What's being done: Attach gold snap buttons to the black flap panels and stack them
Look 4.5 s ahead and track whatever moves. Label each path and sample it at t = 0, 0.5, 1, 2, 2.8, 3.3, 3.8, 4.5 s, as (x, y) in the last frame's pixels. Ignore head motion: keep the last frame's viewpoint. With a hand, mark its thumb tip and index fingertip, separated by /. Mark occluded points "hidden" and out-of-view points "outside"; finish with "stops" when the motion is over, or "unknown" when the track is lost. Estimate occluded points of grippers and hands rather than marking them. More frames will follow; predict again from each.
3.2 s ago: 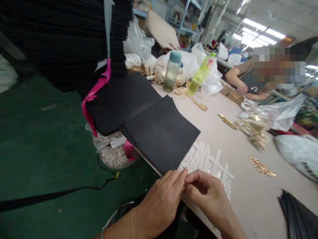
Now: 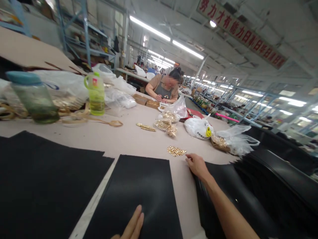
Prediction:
black flap panel: hidden hidden hidden (135, 208) (132, 205) (137, 199) (239, 208) (227, 200)
gold snap button: hidden (185, 151) (182, 161) (130, 224) (133, 219) (138, 221) outside hidden
right hand: (187, 159)/(184, 156) (189, 153)/(186, 153) (186, 160)/(186, 159) (141, 218)/(141, 221) (140, 219)/(143, 212) (170, 197)/(172, 183) (243, 189)/(242, 184) outside

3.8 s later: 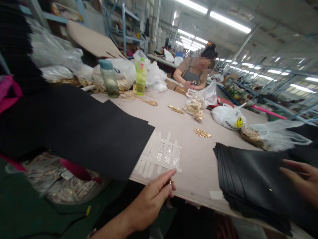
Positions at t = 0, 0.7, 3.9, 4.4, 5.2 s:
black flap panel: (259, 181) (255, 173) stops
black flap panel: (112, 139) (112, 139) (171, 162) (173, 160) (170, 162)
gold snap button: hidden hidden (209, 139) (179, 169) (176, 172)
left hand: (171, 185)/(175, 170) (125, 191)/(139, 171) (170, 187)/(177, 169) (174, 190)/(176, 173) (171, 185)/(177, 172)
right hand: (268, 167)/(268, 164) (138, 175)/(137, 181) (209, 137)/(207, 138) (177, 164)/(176, 166) (174, 165)/(175, 163)

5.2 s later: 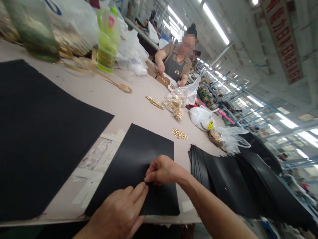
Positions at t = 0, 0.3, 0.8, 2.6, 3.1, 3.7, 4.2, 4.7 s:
black flap panel: (139, 169) (142, 170) (139, 163) (214, 181) stops
black flap panel: (42, 134) (42, 134) (42, 134) (42, 134) (42, 134) (42, 134) (42, 134) outside
gold snap button: (146, 181) (146, 182) (142, 174) (221, 193) stops
gold snap stud: hidden hidden hidden (125, 237) outside outside outside (9, 209)
left hand: (138, 210)/(148, 189) (137, 213)/(148, 189) (126, 204)/(147, 189) (135, 236)/(138, 204) outside/(118, 194) outside/(76, 195) outside outside
right hand: (145, 182)/(147, 180) (146, 182)/(149, 177) (202, 170)/(202, 161) (236, 172)/(236, 164) outside outside (5, 175)/outside (7, 210)/(11, 211)

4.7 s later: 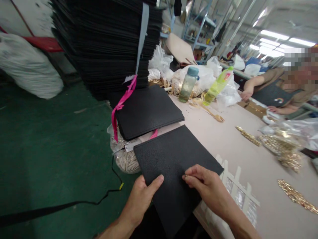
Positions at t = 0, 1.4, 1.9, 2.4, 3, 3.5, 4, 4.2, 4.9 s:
black flap panel: (174, 173) hidden hidden (227, 204) (237, 205) (235, 206) (232, 201) (228, 194) outside
gold snap button: hidden hidden hidden (296, 194) (247, 222) (243, 221) (244, 218) (242, 214) outside

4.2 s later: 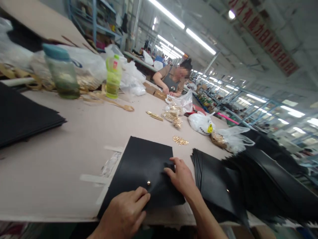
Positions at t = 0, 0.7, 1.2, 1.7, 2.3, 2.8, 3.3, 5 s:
black flap panel: (145, 173) (218, 182) (217, 182) (220, 181) (226, 183) (222, 182) stops
stack of black flap panels: (217, 187) (217, 187) (215, 187) (219, 187) (224, 187) (220, 186) stops
gold snap button: (149, 182) (219, 188) (220, 186) (229, 188) (233, 189) (230, 188) (229, 188) (227, 187)
left hand: (138, 208)/(151, 200) (187, 195)/(186, 183) (205, 177)/(198, 169) (209, 179)/(203, 171) (204, 177)/(199, 171) (205, 170)/(203, 176) (217, 176)/(212, 173) (220, 180)/(214, 175)
right hand: (166, 170)/(168, 162) (241, 183)/(236, 173) (235, 181)/(233, 178) (230, 178)/(229, 171) (210, 204)/(211, 189) (241, 204)/(236, 198) (242, 209)/(237, 201) (248, 211)/(243, 206)

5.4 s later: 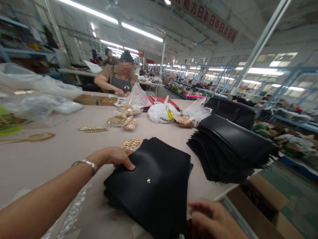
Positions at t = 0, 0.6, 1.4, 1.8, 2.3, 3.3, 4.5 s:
black flap panel: (153, 183) (158, 188) (158, 192) (156, 190) (160, 187) (162, 184) (163, 165)
stack of black flap panels: (152, 189) (156, 191) (156, 198) (155, 194) (160, 192) (163, 192) (160, 171)
gold snap button: (149, 181) (144, 187) (145, 186) (145, 187) (146, 187) (149, 179) (162, 168)
left hand: (133, 171)/(140, 166) (133, 169)/(143, 158) (141, 168)/(143, 158) (140, 170)/(144, 160) (126, 232)/outside (140, 204)/(137, 198) (115, 192)/(129, 189)

